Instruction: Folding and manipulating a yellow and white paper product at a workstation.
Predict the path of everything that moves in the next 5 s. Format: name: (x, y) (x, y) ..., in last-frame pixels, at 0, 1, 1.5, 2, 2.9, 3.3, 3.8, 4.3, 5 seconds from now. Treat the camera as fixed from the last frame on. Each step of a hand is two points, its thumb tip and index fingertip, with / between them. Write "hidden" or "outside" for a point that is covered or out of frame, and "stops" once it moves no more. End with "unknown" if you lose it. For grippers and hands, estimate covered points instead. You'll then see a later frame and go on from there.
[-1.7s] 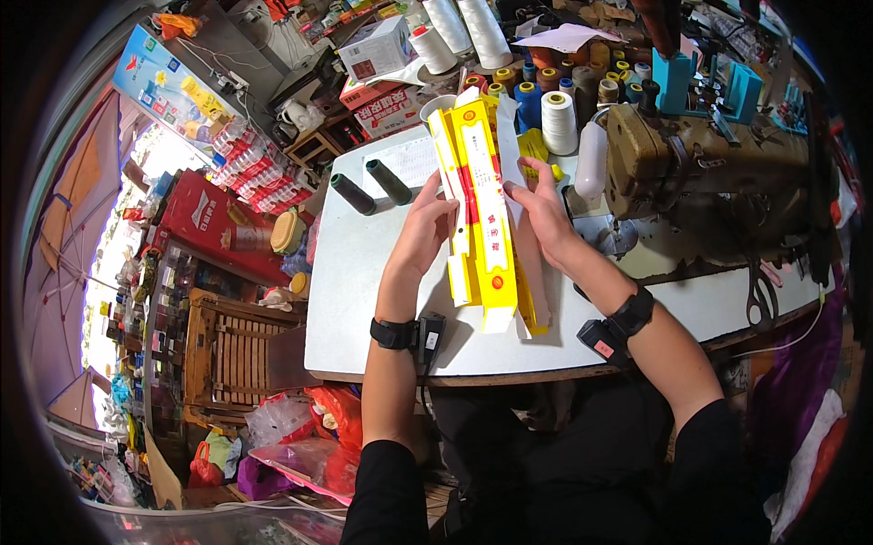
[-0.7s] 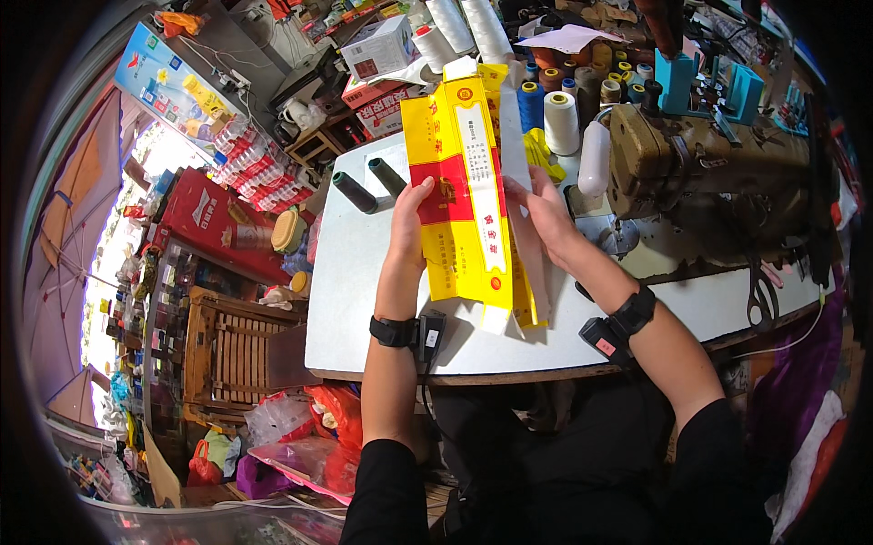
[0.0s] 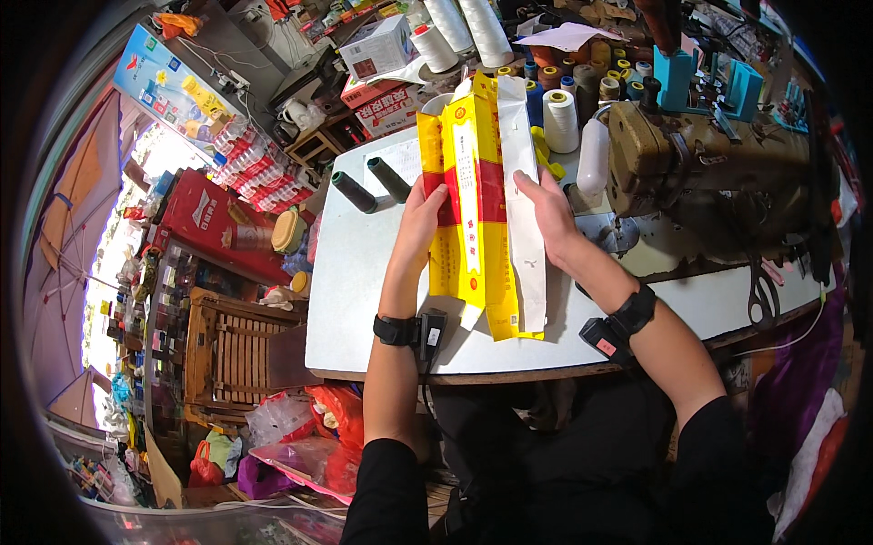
left hand: (444, 180)/(450, 172) (441, 176)/(437, 170) (458, 182)/(479, 185) (467, 184)/(489, 194) (470, 189)/(452, 156) (450, 180)/(430, 155) (454, 183)/(417, 153) (453, 182)/(420, 151) (478, 199)/(473, 160)
right hand: (519, 170)/(512, 164) (511, 173)/(510, 157) (492, 190)/(502, 162) (494, 199)/(494, 163) (506, 188)/(524, 150) (520, 174)/(522, 144) (524, 163)/(521, 140) (528, 164)/(511, 160) (490, 196)/(500, 187)

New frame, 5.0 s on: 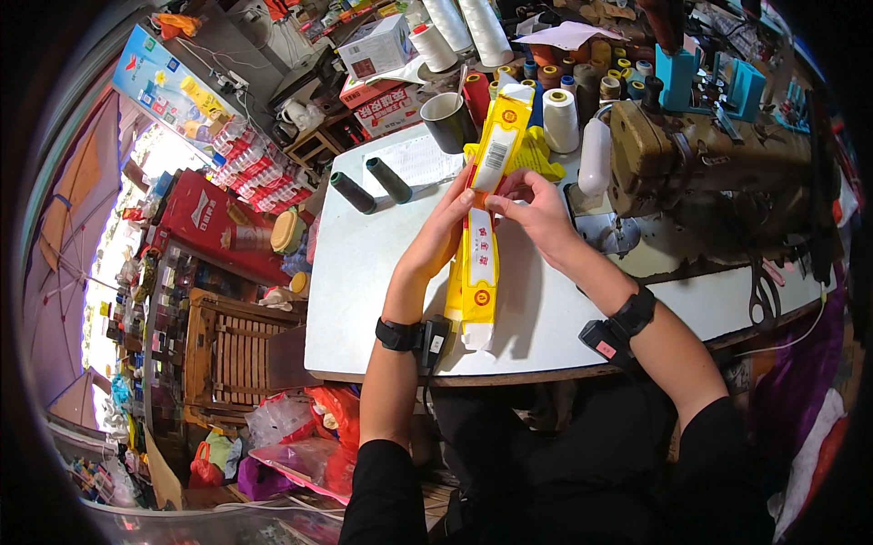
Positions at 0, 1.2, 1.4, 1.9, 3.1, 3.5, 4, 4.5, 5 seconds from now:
flattened yellow and white paper carton: (483, 211) (458, 202) (467, 202) (483, 207) (489, 213) (487, 215) (486, 215) (478, 221) (468, 214)
left hand: (477, 200)/(472, 162) (468, 202)/(442, 152) (475, 211)/(441, 151) (487, 207)/(482, 181) (475, 185)/(488, 178) (469, 183)/(479, 173) (465, 180)/(448, 158) (449, 171)/(428, 151) (427, 166)/(426, 156)
right hand: (489, 197)/(499, 189) (490, 201)/(486, 196) (490, 200)/(482, 194) (492, 196)/(478, 196) (491, 198)/(480, 189) (485, 206)/(479, 194) (486, 210)/(476, 216) (478, 238)/(476, 232) (475, 246)/(468, 228)

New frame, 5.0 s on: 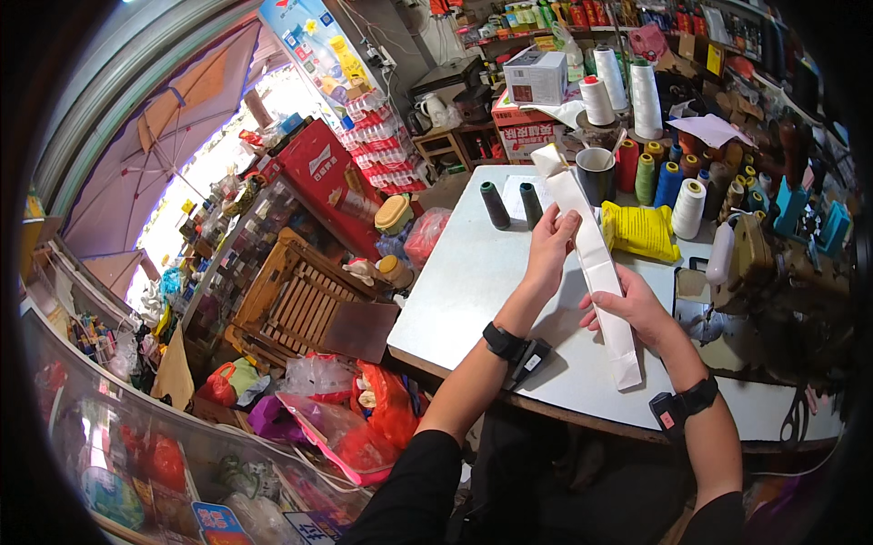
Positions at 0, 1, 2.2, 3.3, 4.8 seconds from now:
flattened yellow and white paper carton: (596, 263) (592, 252) (572, 265) stops
left hand: (577, 208)/(573, 199) (586, 212)/(587, 200) (528, 196)/(550, 192) (523, 196)/(554, 210) (528, 194)/(557, 209)
right hand: (597, 293)/(592, 275) (593, 302)/(588, 286) (592, 291)/(578, 305) stops

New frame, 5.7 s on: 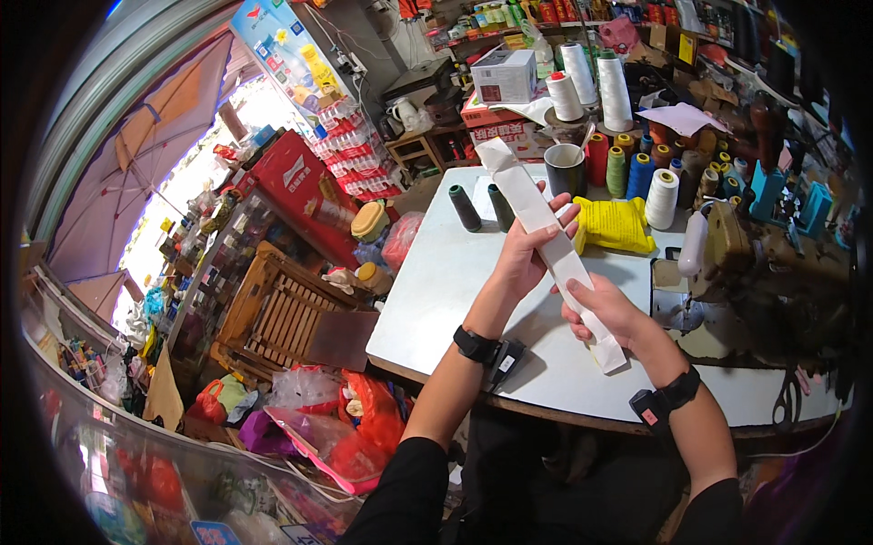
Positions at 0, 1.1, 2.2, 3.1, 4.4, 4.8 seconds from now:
left hand: (560, 225)/(543, 185) (562, 221)/(568, 207) (556, 217)/(544, 205) (554, 220)/(552, 205) stops
right hand: (569, 278)/(560, 292) (587, 251)/(564, 262) outside outside outside outside

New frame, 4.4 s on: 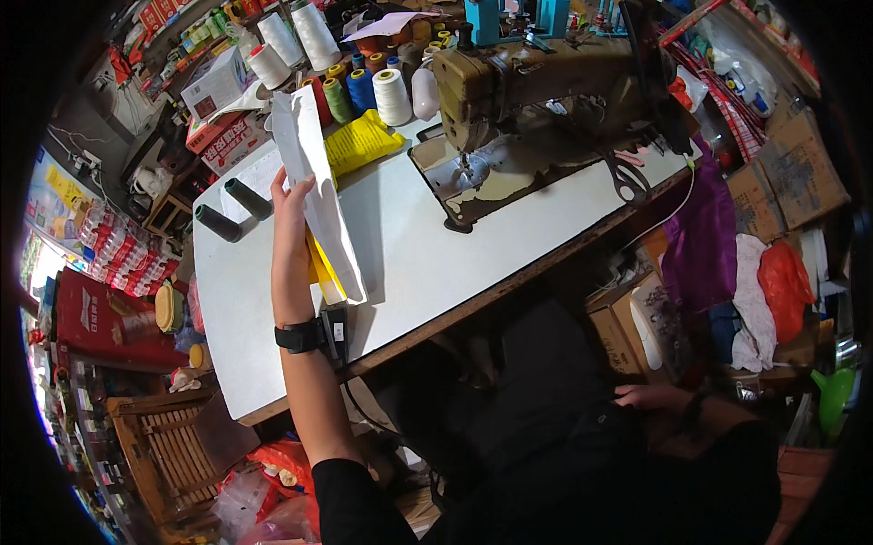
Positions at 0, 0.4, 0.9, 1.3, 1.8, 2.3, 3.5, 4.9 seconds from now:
smartphone: hidden hidden (616, 341) (588, 296) (584, 298) (629, 370) hidden hidden
left hand: (314, 174)/(295, 164) (313, 180)/(294, 169) (309, 183)/(290, 174) (313, 180)/(295, 168) (316, 180)/(297, 169) (315, 182)/(294, 171) (305, 183)/(293, 173) (287, 180)/(281, 173)
right hand: (615, 404)/(611, 388) (627, 392)/(622, 366) (611, 334)/(600, 344) (596, 281)/(578, 292) (592, 282)/(575, 296) (641, 405)/(631, 396) (608, 419)/(601, 404) (593, 416)/(582, 387)

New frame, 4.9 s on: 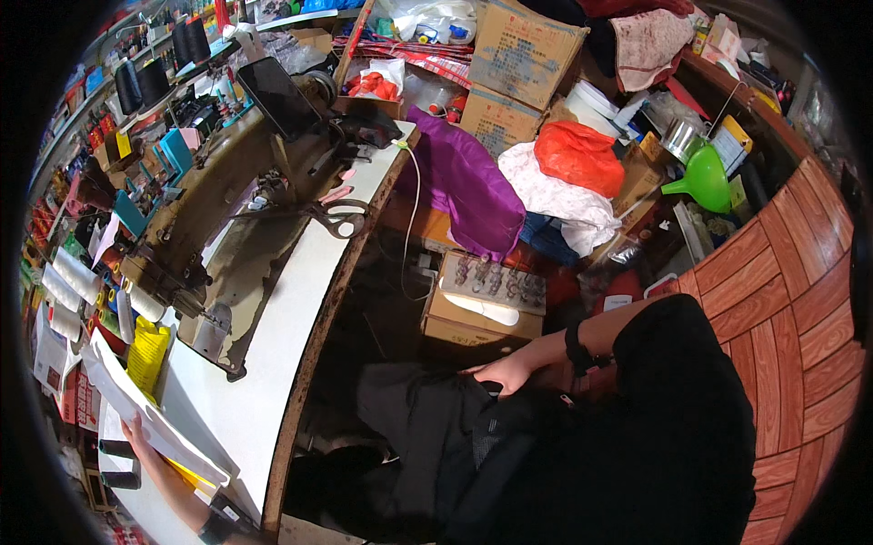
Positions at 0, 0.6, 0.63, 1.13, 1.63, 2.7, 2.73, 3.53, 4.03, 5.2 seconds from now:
flattened yellow and white paper carton: (154, 416) (152, 414) (153, 411) (143, 408) (130, 423) (141, 401) (142, 404) (146, 394) (143, 392) (140, 404)
left hand: (131, 414)/(127, 409) (135, 410)/(128, 406) (135, 407)/(129, 404) (127, 406)/(118, 403) (119, 432)/(121, 422) (142, 425)/(122, 417) (142, 426)/(122, 416) (131, 419)/(123, 404) (137, 417)/(122, 417) (139, 423)/(125, 417)
right hand: (495, 404)/(464, 392) (496, 388)/(490, 381) (496, 388)/(496, 379) (449, 392)/(451, 385) (144, 406)/(153, 412) (147, 388)/(148, 379) (147, 389)/(147, 376) (160, 394)/(147, 374) (154, 383)/(144, 367) (143, 391)/(143, 382)

